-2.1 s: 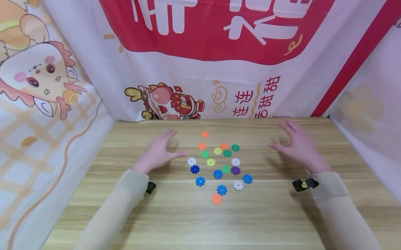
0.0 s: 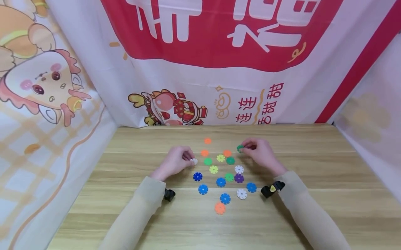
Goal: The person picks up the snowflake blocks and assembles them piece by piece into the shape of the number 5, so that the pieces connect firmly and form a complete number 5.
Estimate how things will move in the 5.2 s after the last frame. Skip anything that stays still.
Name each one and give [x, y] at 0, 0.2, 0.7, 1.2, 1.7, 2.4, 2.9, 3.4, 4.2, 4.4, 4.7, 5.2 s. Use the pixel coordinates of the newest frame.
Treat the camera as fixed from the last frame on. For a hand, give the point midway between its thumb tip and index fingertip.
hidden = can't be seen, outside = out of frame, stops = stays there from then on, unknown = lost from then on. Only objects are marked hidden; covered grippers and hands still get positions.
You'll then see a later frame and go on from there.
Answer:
white snowflake block: [194, 161] [198, 155] [211, 157] [218, 163] [220, 167] [219, 169] [222, 168] stops
dark green snowflake block: [240, 148] [239, 147] [235, 152] [229, 162] [228, 168] [226, 170] [230, 169] [235, 167] stops
dark blue snowflake block: [198, 176] [198, 176] [198, 176] [198, 176] [198, 176] [198, 176] [198, 176] [198, 176] [199, 175] [198, 173] [205, 167] [213, 170]
left hand: [192, 161] [196, 156] [208, 158] [214, 164] [216, 167] [215, 171] [213, 167] [197, 174] [197, 175] [198, 175] [203, 169] [209, 167]
right hand: [237, 148] [237, 148] [233, 153] [228, 160] [226, 164] [224, 169] [224, 170] [229, 167] stops

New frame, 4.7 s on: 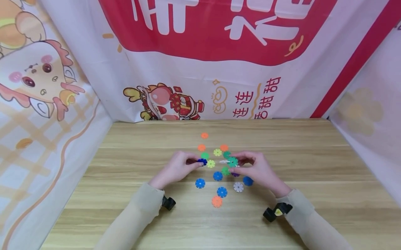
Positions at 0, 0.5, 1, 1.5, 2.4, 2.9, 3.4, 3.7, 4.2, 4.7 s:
dark green snowflake block: [232, 162] [230, 163] [229, 166] [230, 164] hidden hidden [237, 165] [239, 165] stops
dark blue snowflake block: [202, 162] [210, 165] [212, 166] [214, 166] [215, 168] [217, 168] [218, 166] stops
left hand: [201, 164] [206, 162] [209, 163] [210, 163] [211, 165] [213, 166] [208, 167] [201, 178] [198, 182] [197, 182]

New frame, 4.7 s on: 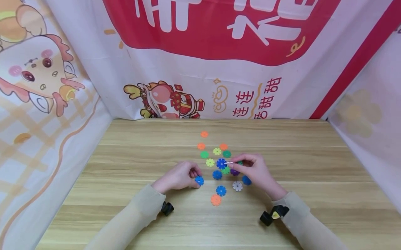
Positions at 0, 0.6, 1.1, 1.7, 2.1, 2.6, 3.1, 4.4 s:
blue snowflake block: [199, 181] [201, 177] [203, 168] [209, 166] [211, 166] stops
left hand: [197, 181] [197, 176] [200, 169] [206, 167] [207, 168] [209, 169] stops
right hand: [227, 163] [227, 163] [227, 163] [226, 163] [225, 164] [221, 166] [219, 166] [218, 169]

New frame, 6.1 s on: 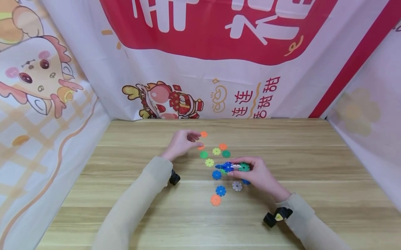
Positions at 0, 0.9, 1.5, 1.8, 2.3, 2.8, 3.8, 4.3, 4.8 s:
orange snowflake block: [201, 147] [201, 147] [201, 147] [201, 147] [200, 152] [206, 160] [212, 166] [212, 167] [214, 163]
left hand: [199, 140] [198, 146] [198, 147] [198, 147] [198, 151] [203, 159] [209, 164] [210, 164] [211, 160]

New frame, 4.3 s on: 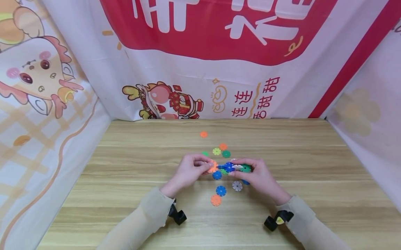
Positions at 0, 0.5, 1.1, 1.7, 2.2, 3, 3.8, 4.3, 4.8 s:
dark green snowflake block: [246, 169] [245, 169] [248, 164] [251, 163] [250, 164] [250, 166] [247, 169] [243, 180] [240, 182]
dark blue snowflake block: [229, 167] [228, 166] [232, 160] [234, 161] [233, 161] [234, 160] [234, 160] [233, 164] [233, 167]
blue snowflake block: [221, 167] [221, 164] [225, 158] [226, 159] [225, 159] [228, 155] [228, 155] [229, 158] [229, 160]
orange snowflake block: [212, 167] [215, 163] [216, 158] [218, 158] [218, 158] [221, 152] [223, 150] [224, 151] [225, 153]
light green snowflake block: [205, 154] [205, 154] [205, 154] [205, 154] [205, 155] [206, 154] [213, 155] [216, 155] [217, 156]
left hand: [210, 164] [211, 160] [207, 150] [203, 148] [202, 154] [204, 156] [210, 157] [214, 157] [215, 157]
right hand: [227, 167] [226, 167] [230, 161] [233, 161] [232, 161] [232, 159] [229, 158] [226, 160] [229, 155]

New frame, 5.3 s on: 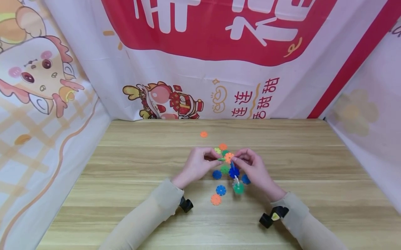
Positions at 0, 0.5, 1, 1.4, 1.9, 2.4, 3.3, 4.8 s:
white snowflake block: [236, 181] [234, 183] [233, 184] stops
dark green snowflake block: [239, 188] [234, 192] [234, 193] stops
dark blue snowflake block: [234, 172] [233, 174] [232, 176] stops
left hand: [220, 161] [219, 161] [218, 162] [217, 164] [216, 166] [213, 163] [209, 162] [208, 162]

